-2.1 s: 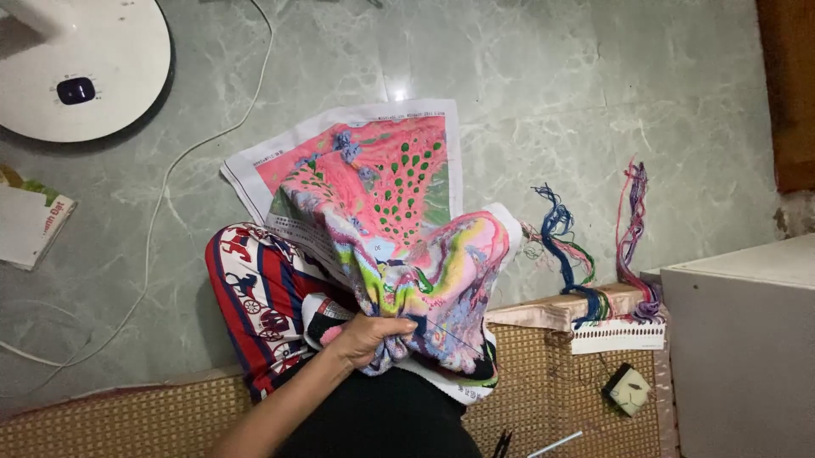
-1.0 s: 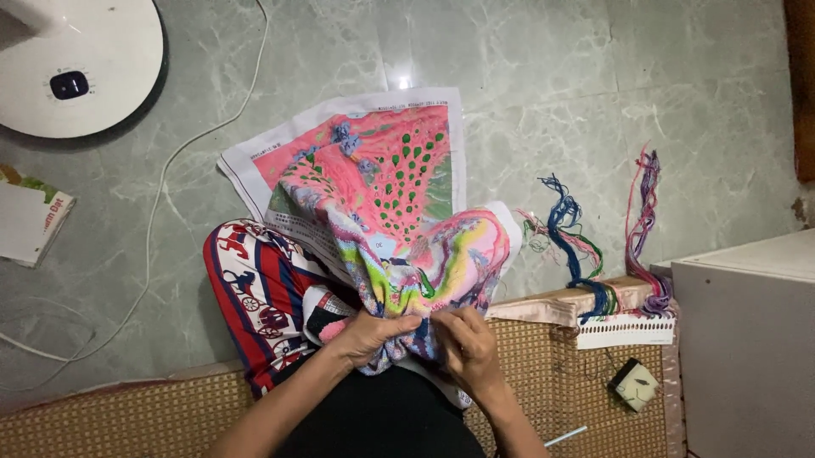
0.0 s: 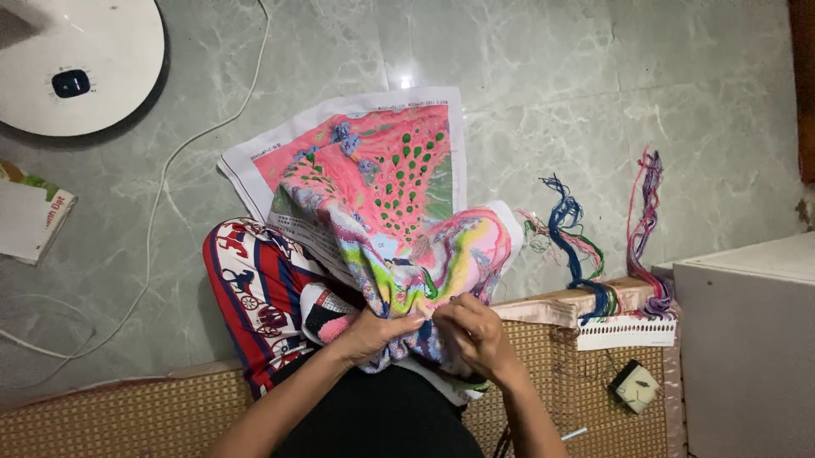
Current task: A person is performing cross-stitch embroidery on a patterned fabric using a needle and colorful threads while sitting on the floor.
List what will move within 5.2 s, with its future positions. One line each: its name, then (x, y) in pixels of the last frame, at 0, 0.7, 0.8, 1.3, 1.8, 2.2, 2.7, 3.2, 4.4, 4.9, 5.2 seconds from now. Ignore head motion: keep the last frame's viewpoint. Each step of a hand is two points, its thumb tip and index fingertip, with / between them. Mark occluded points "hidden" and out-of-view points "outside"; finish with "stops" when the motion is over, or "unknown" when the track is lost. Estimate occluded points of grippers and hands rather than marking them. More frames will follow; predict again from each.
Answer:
needle with dark blue thread: (432, 313) (430, 308) (439, 308) (422, 314) (555, 262) (635, 259) (435, 322) (432, 321) (433, 315) stops
right hand: (438, 323)/(434, 316) (436, 323)/(434, 315) (442, 320)/(441, 315) (419, 325)/(425, 311) (598, 267)/(597, 267) (659, 268)/(678, 268) (442, 333)/(438, 319) (443, 336)/(435, 318) (439, 323)/(435, 314) stops

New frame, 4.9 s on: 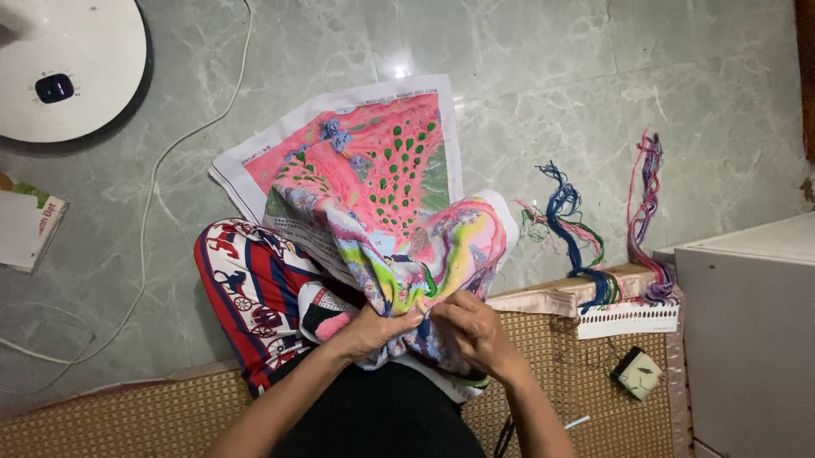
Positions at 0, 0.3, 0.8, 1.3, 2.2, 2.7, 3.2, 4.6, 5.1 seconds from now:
needle with dark blue thread: (429, 308) (429, 308) (430, 312) (429, 314) (430, 312) (427, 305) (427, 306) (477, 359) (478, 340)
left hand: (416, 321)/(421, 300) (417, 323)/(422, 298) (416, 320)/(422, 299) (415, 320)/(420, 295) (416, 320)/(421, 295) (415, 320)/(417, 293) (421, 316)/(417, 296) (419, 317)/(423, 306) (429, 306)/(420, 295)
right hand: (441, 323)/(433, 313) (443, 323)/(433, 314) (438, 326)/(432, 314) (436, 324)/(431, 318) (436, 319)/(430, 313) (434, 320)/(429, 315) (432, 315)/(430, 316) (510, 363)/(507, 375) unknown

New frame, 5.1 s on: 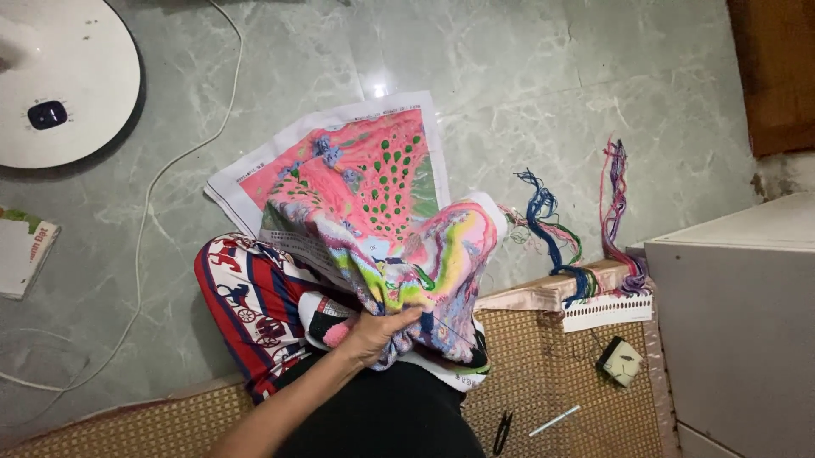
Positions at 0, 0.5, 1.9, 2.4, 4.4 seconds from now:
needle with dark blue thread: (471, 340) (471, 325) (427, 318) (426, 313) (654, 183)
left hand: (422, 310)/(413, 300) (414, 332)/(418, 309) (412, 331)/(417, 313) (413, 326)/(417, 304) (414, 337)/(416, 301)

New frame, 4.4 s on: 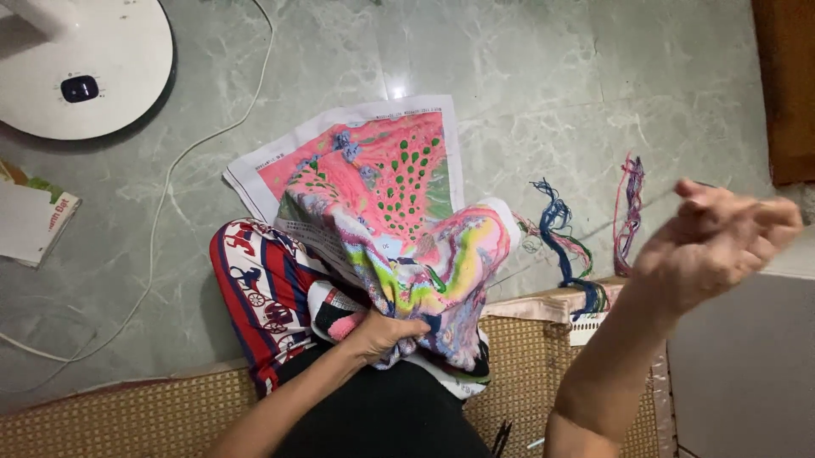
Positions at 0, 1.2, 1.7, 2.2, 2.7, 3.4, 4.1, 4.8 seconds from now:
needle with dark blue thread: (678, 187) (436, 315) (435, 312) (433, 311) (432, 310) (435, 312) stops
right hand: (743, 202)/(750, 205) (446, 330)/(438, 313) (447, 322)/(441, 311) (438, 320)/(437, 318) (437, 319)/(435, 312) (438, 317)/(438, 317) (442, 318)/(439, 313) (445, 318)/(441, 314)

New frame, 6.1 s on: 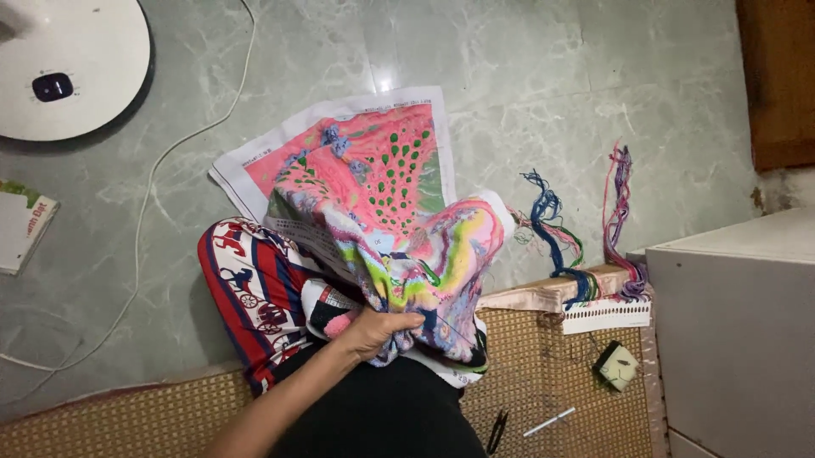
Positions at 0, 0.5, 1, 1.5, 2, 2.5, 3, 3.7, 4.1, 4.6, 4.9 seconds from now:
needle with dark blue thread: hidden (481, 329) (434, 318) (432, 317) (432, 313) (434, 310) (431, 309) (436, 310) (424, 313) (666, 226) (534, 278)

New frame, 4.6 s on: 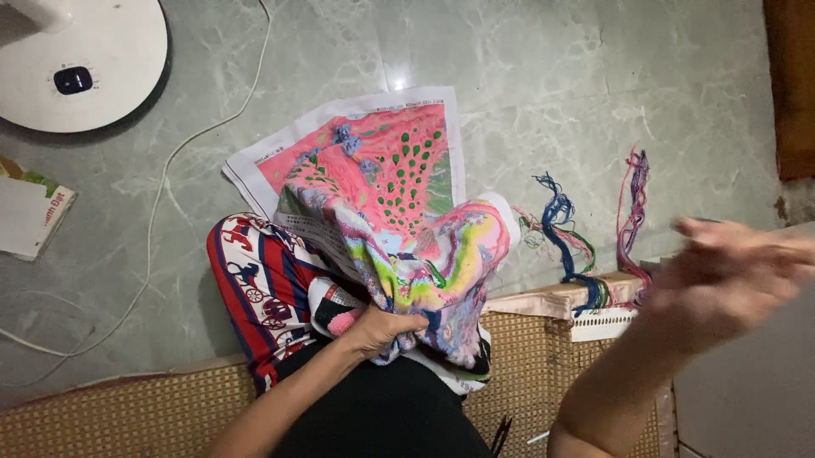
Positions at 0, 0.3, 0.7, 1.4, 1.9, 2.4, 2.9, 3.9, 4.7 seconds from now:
needle with dark blue thread: (676, 224) (540, 276) (441, 313) (440, 311) (438, 309) (438, 304) (434, 304) (431, 312) hidden
right hand: (748, 244)/(728, 238) (565, 278)/(561, 275) (446, 327)/(442, 309) (446, 321)/(442, 309) (446, 313)/(441, 309) (446, 308)/(442, 306) (439, 309)/(437, 310) (436, 316)/(436, 306) unknown

